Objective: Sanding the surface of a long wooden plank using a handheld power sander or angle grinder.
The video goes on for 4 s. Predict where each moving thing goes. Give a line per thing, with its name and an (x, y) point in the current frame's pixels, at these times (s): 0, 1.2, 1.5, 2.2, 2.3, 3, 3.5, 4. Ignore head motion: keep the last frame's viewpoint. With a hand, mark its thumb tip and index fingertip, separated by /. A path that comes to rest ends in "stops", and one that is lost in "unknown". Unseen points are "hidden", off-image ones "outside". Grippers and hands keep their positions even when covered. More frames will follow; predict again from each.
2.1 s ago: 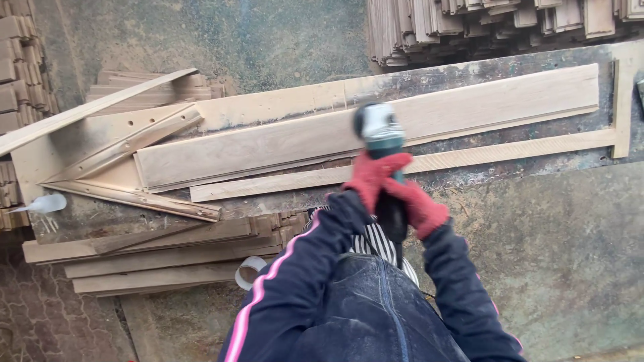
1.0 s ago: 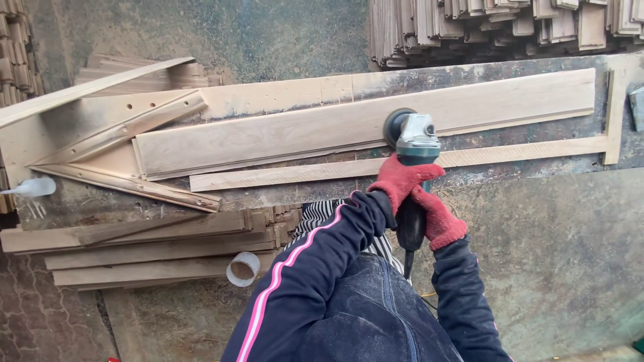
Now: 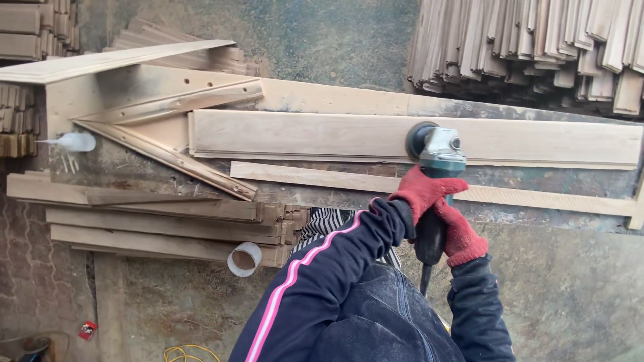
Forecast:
teal angle grinder with sanding disc: (439, 174) (417, 170) (438, 180) outside (583, 361) (444, 187) (415, 174) (365, 176)
long pale wooden plank: (411, 139) (411, 139) (411, 139) (383, 152) (384, 156) (384, 142) stops
left hand: (462, 186)/(443, 169) (433, 179)/(423, 169) (451, 204)/(432, 169) (537, 175)/(532, 140) (532, 178)/(534, 140) (473, 190)/(459, 177) (431, 177)/(422, 169) (387, 183)/(375, 171)
right hand: (437, 199)/(427, 201) (410, 204)/(409, 200) (430, 227)/(431, 203) outside/(545, 348) outside/(549, 337) (431, 227)/(433, 200) (395, 207)/(403, 196) (359, 215)/(362, 199)

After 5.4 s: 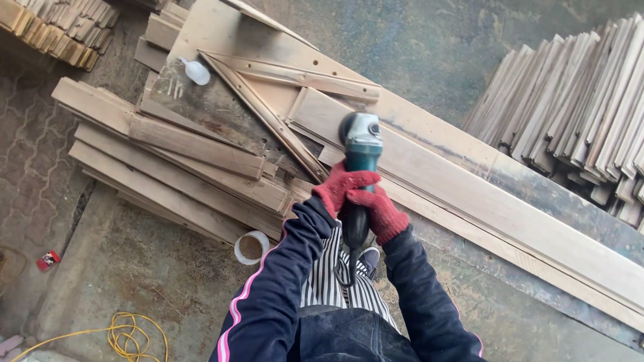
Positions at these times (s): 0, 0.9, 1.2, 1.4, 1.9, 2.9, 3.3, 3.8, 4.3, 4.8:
teal angle grinder with sanding disc: (360, 167) (362, 160) (318, 131) (371, 160) (547, 260) (339, 172) (324, 166) (466, 237) (366, 182) (324, 141)
left hand: (377, 177)/(370, 165) (377, 168)/(372, 160) (331, 143)/(331, 139) (380, 168)/(377, 164) (573, 288)/(546, 256) (359, 180)/(352, 170) (346, 176)/(340, 166) (483, 258)/(464, 235) (383, 190)/(376, 180) (344, 150)/(337, 142)
right hand: (341, 195)/(345, 186) (345, 185)/(347, 178) (312, 160)/(316, 155) (362, 186)/(364, 179) (526, 278)/(519, 271) (326, 201)/(331, 194) (311, 200)/(315, 190) (459, 263)/(452, 258) (354, 211)/(353, 203) (316, 174)/(317, 167)

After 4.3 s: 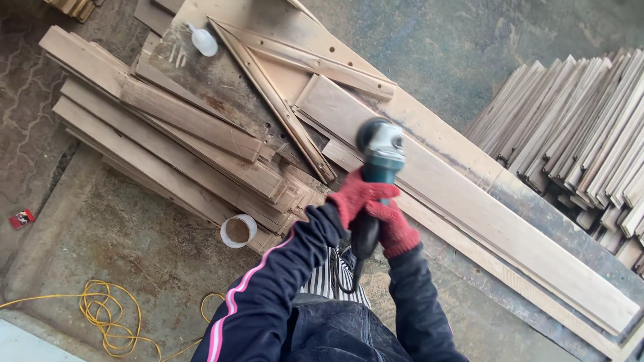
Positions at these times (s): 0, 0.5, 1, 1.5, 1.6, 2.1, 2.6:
teal angle grinder with sanding disc: (378, 177) (344, 127) (507, 264) (454, 218) (435, 202) (379, 177) (502, 267)
left hand: (394, 188)/(387, 176) (362, 140)/(354, 130) (527, 290)/(500, 265) (471, 236)/(458, 213) (449, 218)/(438, 199) (384, 188)/(380, 179) (522, 287)/(508, 264)
right hand: (363, 204)/(362, 196) (333, 161)/(333, 153) (486, 282)/(481, 276) (437, 239)/(435, 233) (419, 227)/(417, 220) (375, 207)/(376, 202) (479, 280)/(474, 272)

